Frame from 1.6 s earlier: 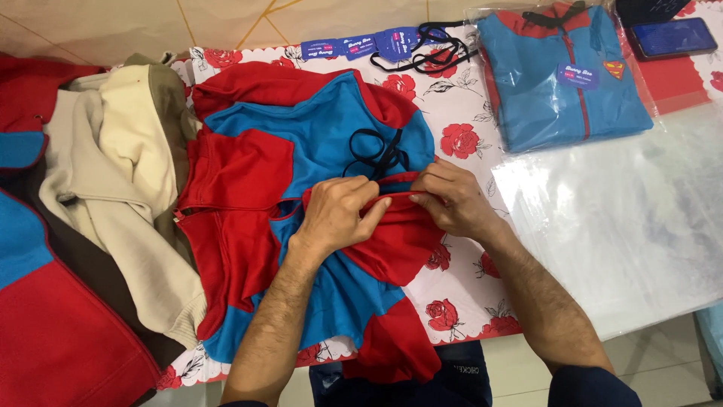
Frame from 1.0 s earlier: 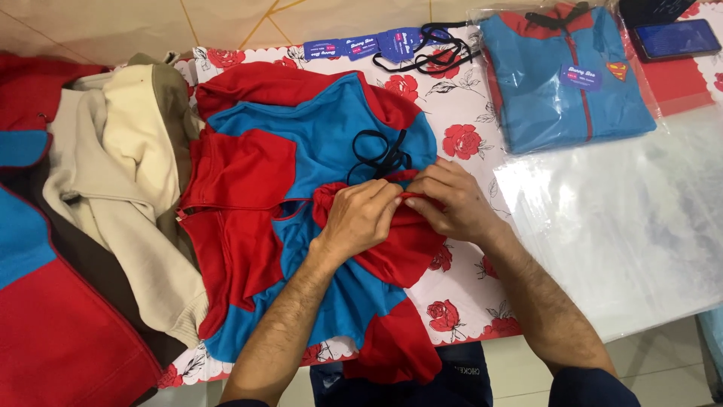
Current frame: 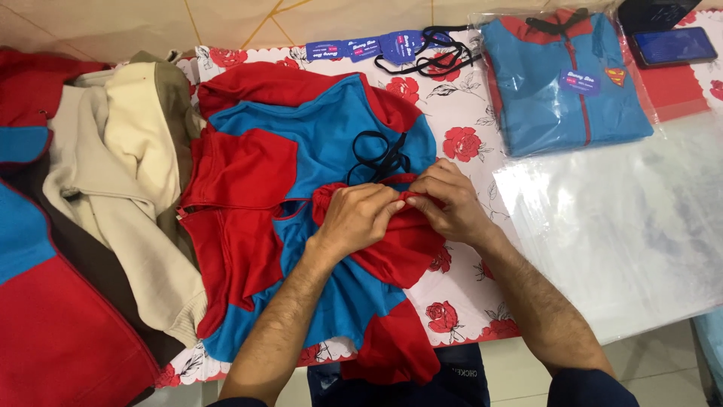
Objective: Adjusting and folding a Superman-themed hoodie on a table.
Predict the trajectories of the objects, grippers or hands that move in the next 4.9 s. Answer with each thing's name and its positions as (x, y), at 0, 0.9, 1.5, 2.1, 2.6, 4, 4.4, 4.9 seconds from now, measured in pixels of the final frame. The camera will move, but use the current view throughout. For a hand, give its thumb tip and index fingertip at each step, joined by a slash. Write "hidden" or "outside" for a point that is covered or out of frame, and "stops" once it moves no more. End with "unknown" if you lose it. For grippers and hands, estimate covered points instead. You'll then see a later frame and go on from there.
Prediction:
left hand: (401, 200)/(391, 209) (402, 200)/(399, 206) (398, 196)/(394, 206) (401, 197)/(400, 206) (400, 192)/(406, 199) (405, 192)/(404, 195) (404, 196)/(397, 201) (407, 198)/(399, 201)
right hand: (404, 197)/(406, 198) (407, 201)/(407, 195) (411, 198)/(409, 191) (411, 197)/(410, 191) (408, 190)/(406, 189) (412, 189)/(411, 180) (423, 175)/(423, 176) (442, 160)/(442, 163)

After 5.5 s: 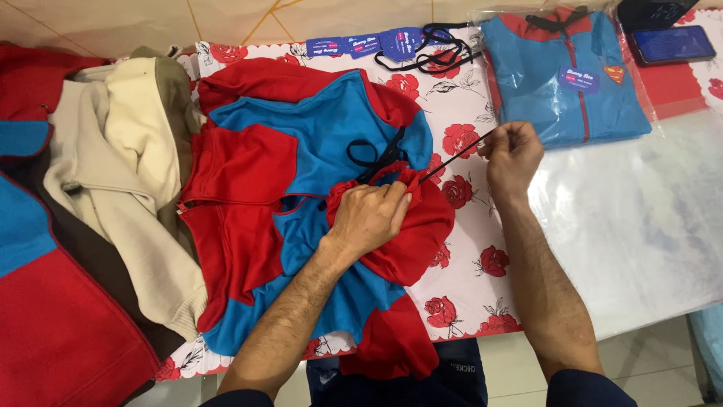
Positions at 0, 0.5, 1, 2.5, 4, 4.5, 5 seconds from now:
black drawstring: (392, 157) (395, 157) (386, 158) (415, 166) (404, 159) (393, 145) (394, 139)
left hand: (406, 197)/(399, 199) (404, 197)/(397, 202) (403, 196)/(398, 200) (407, 199)/(401, 203) (403, 197)/(398, 202) (412, 197)/(413, 184) (390, 188)/(387, 170)
right hand: (497, 128)/(496, 132) (482, 123)/(481, 127) (416, 188)/(417, 183) (517, 121)/(522, 125) (436, 158)/(441, 162) (413, 190)/(407, 160) (454, 164)/(450, 162)

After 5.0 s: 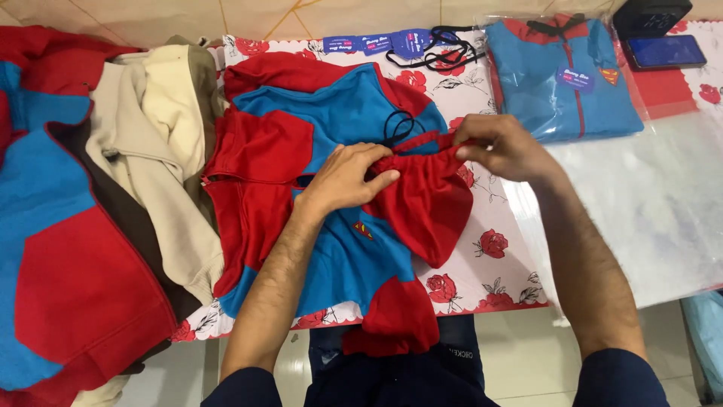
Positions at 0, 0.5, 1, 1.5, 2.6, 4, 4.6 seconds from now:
red and blue Superman hoodie: (330, 192) (332, 196) (336, 192) (337, 193) (342, 192) (343, 195) (358, 194)
black drawstring: (399, 128) (396, 131) (382, 131) (389, 139) (380, 128) (375, 153) (384, 186)
left hand: (394, 173)/(392, 158) (406, 199)/(386, 189) (386, 211)/(370, 202) (379, 206)/(384, 182) (381, 204)/(378, 197) (471, 130)/(464, 114) (421, 106)/(421, 98)
right hand: (454, 154)/(450, 152) (473, 131)/(472, 132) (475, 111)/(472, 107) (463, 146)/(461, 135) (488, 140)/(492, 136) (516, 156)/(527, 133) (587, 147)/(577, 133)

